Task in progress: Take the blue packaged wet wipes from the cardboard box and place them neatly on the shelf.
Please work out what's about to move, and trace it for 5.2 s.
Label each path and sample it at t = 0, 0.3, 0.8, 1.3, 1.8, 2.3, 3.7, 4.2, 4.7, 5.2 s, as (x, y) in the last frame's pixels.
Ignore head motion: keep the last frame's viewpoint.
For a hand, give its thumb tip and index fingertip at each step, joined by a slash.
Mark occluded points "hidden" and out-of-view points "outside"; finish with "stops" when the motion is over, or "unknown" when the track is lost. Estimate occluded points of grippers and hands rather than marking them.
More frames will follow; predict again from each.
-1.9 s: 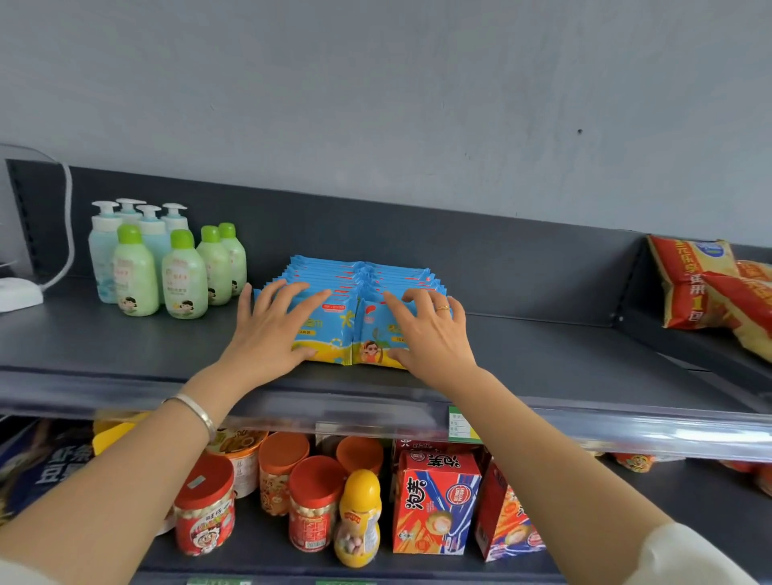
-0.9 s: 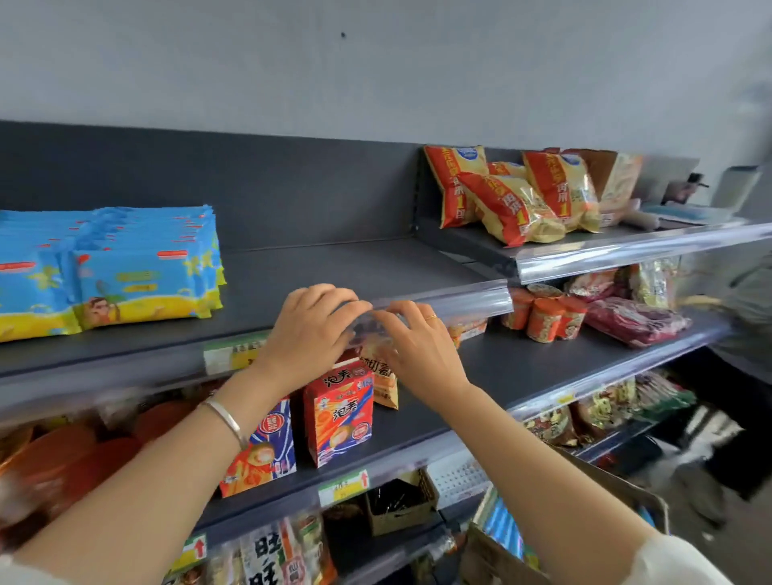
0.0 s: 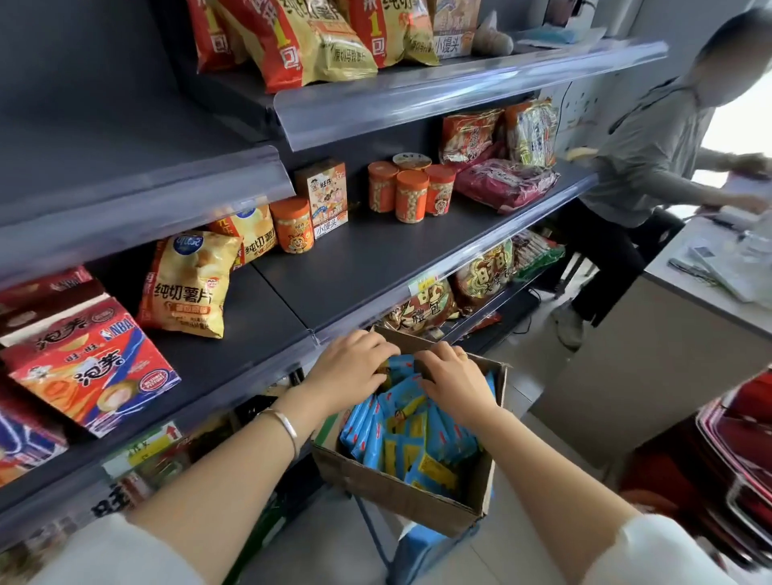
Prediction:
blue and yellow wet wipes pack: hidden hidden hidden hidden (398, 453) (398, 453) (400, 432) (395, 433) (390, 407) (383, 366)
blue and yellow wet wipes pack: (403, 397) (403, 397) (403, 397) (403, 397) (403, 397) (406, 401) (418, 383) (416, 380) (419, 379) (419, 331)
left hand: (388, 366)/(403, 340) (381, 370)/(394, 350) (368, 368)/(379, 356) (375, 396)/(376, 384) (370, 430)/(366, 428) (376, 438)/(369, 433) (404, 437)/(393, 440) (400, 443)/(388, 434) (381, 415)/(374, 401) (385, 355)/(358, 329)
right hand: (419, 377)/(415, 348) (414, 379)/(413, 353) (409, 380)/(401, 361) (416, 390)/(398, 380) (413, 394)/(390, 382) (418, 395)/(409, 396) (423, 382)/(422, 380) (427, 383)/(421, 378) (437, 385)/(423, 377) (419, 336)/(409, 318)

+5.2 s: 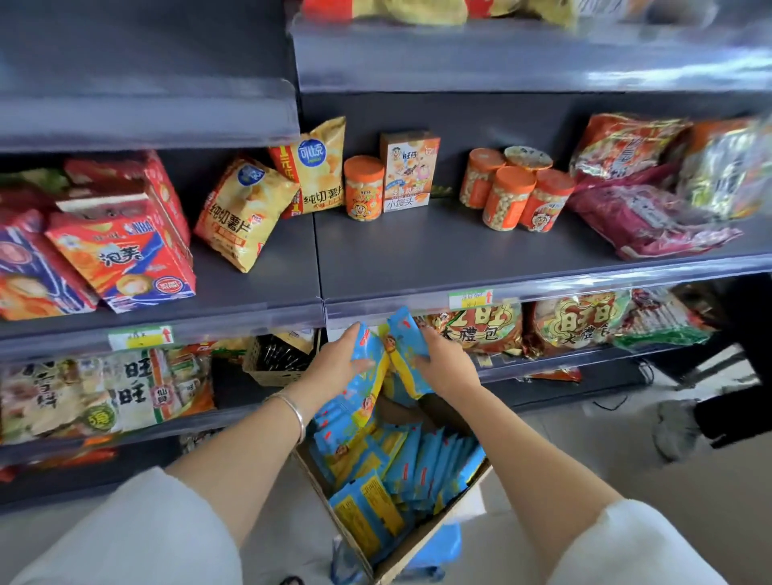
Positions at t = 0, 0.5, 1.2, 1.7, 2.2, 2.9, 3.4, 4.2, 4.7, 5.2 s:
blue and yellow wet wipes pack: (365, 368) (298, 274) outside outside outside outside outside outside hidden hidden
blue and yellow wet wipes pack: (407, 350) (361, 260) outside outside outside outside outside outside stops
left hand: (370, 358)/(359, 318) (286, 259)/(292, 213) outside outside outside outside outside outside (163, 278)/(180, 261) (325, 370)/(346, 359)
right hand: (418, 356)/(420, 331) (377, 266)/(380, 255) outside outside outside outside outside outside (237, 294)/(253, 259) (386, 421)/(404, 392)

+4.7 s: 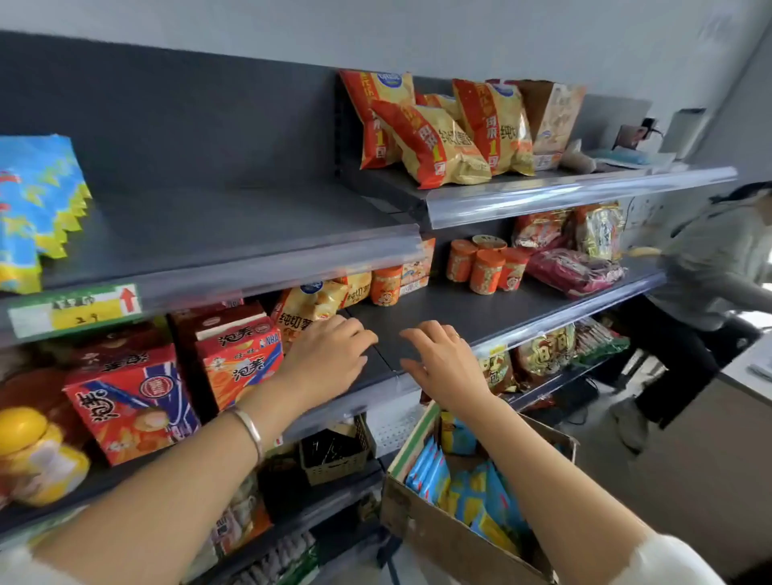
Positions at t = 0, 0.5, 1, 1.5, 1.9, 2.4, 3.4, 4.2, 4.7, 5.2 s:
blue and yellow wet wipes pack: hidden (435, 485) (435, 485) (435, 485) (440, 472) (439, 477) (468, 372) (408, 171) (252, 147) (226, 169)
blue and yellow wet wipes pack: hidden (468, 495) (468, 495) (468, 495) (468, 498) (469, 493) (502, 407) (475, 227) (317, 166) (280, 179)
left hand: (358, 365)/(366, 349) (451, 417)/(456, 407) (463, 438)/(466, 432) (449, 450)/(448, 448) (437, 474)/(430, 473) (437, 471)/(433, 466) (456, 367)/(455, 358) (390, 152)/(393, 126) (226, 122)/(234, 104) (204, 141)/(217, 131)
right hand: (402, 366)/(404, 338) (503, 446)/(500, 421) (508, 479)/(508, 466) (493, 482)/(484, 468) (484, 485)/(481, 488) (481, 490)/(485, 490) (520, 392)/(522, 395) (514, 196)/(514, 204) (355, 134)/(360, 135) (300, 155)/(301, 153)

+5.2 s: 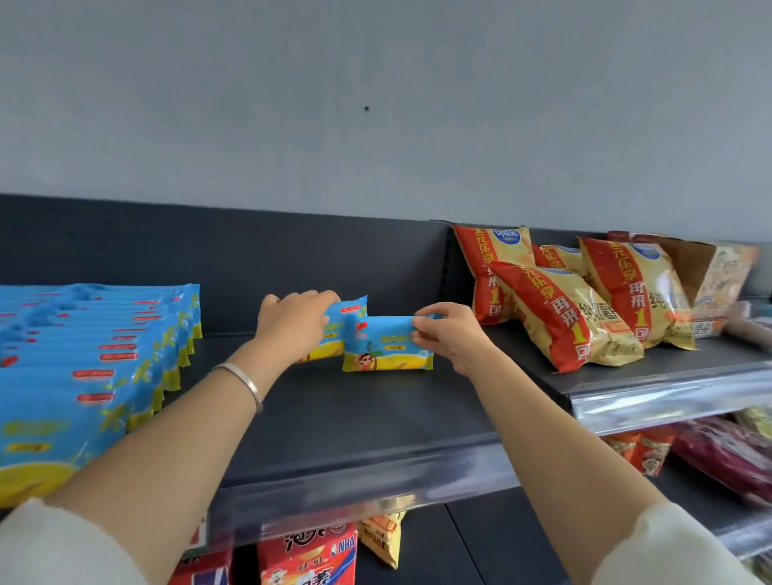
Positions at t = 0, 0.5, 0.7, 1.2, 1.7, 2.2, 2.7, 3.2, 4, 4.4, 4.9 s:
blue and yellow wet wipes pack: (334, 328) (321, 318) (321, 314) (322, 309) (324, 310) (312, 308) stops
blue and yellow wet wipes pack: (388, 344) (392, 319) (382, 316) (382, 310) stops
left hand: (321, 304)/(334, 292) (309, 295)/(322, 289) (315, 295)/(326, 282) (314, 316)/(327, 276) (307, 315)/(328, 276) (347, 324)/(349, 308) (418, 348)/(416, 330) (640, 531)/(623, 502) outside outside outside
right hand: (413, 320)/(415, 317) (412, 293)/(417, 290) (404, 291)/(411, 288) (398, 298)/(409, 282) (395, 302)/(408, 280) (397, 333)/(407, 310) (436, 361)/(444, 335) (691, 560)/(678, 514) outside outside outside

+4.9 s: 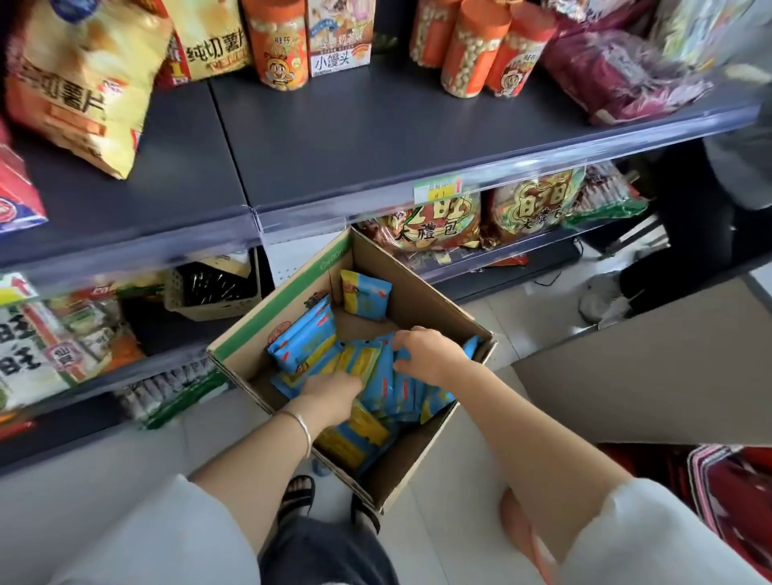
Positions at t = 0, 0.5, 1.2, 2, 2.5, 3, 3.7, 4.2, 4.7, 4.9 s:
blue and yellow wet wipes pack: (356, 434) (343, 304) (378, 299) (305, 311) (304, 330) (300, 338) (269, 196) hidden hidden hidden
blue and yellow wet wipes pack: hidden (355, 379) (355, 379) (355, 379) (341, 386) (341, 391) (325, 256) hidden hidden hidden
left hand: (345, 407)/(354, 391) (324, 292)/(319, 280) (339, 286)/(342, 262) (299, 305)/(295, 289) (298, 325)/(295, 308) (291, 335)/(285, 317) (236, 201)/(237, 156) unknown
right hand: (395, 361)/(391, 343) (388, 295)/(396, 310) (395, 283)/(384, 271) (373, 327)/(371, 313) (369, 367)/(343, 367) (357, 395)/(332, 376) (349, 250)/(341, 214) unknown

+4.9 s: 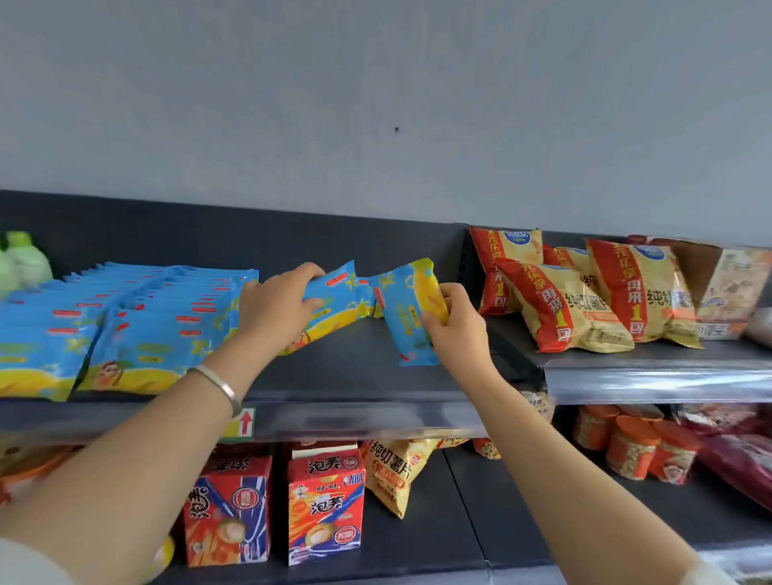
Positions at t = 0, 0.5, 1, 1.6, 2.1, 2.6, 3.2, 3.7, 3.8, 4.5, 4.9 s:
blue and yellow wet wipes pack: (326, 305) (336, 302) (353, 298) (348, 292) (337, 290) (341, 292) (343, 294) (350, 295) (350, 295) (350, 295) hidden
blue and yellow wet wipes pack: (411, 311) (428, 297) (419, 287) (425, 292) (411, 289) (411, 304) (409, 305) (410, 298) stops
left hand: (318, 290)/(319, 273) (329, 294)/(333, 277) (351, 289)/(356, 275) (369, 277)/(373, 254) (394, 291)/(392, 281) (380, 280)/(382, 263) (360, 286)/(369, 263) (380, 298)/(381, 289) (390, 306)/(390, 297) (584, 570)/(585, 549) outside
right hand: (425, 312)/(431, 293) (434, 291)/(446, 277) (427, 279)/(435, 270) (430, 286)/(439, 281) (417, 288)/(434, 278) (417, 295)/(414, 283) (411, 291)/(412, 270) (400, 300)/(400, 284) (410, 310)/(414, 296) outside/(619, 570) outside

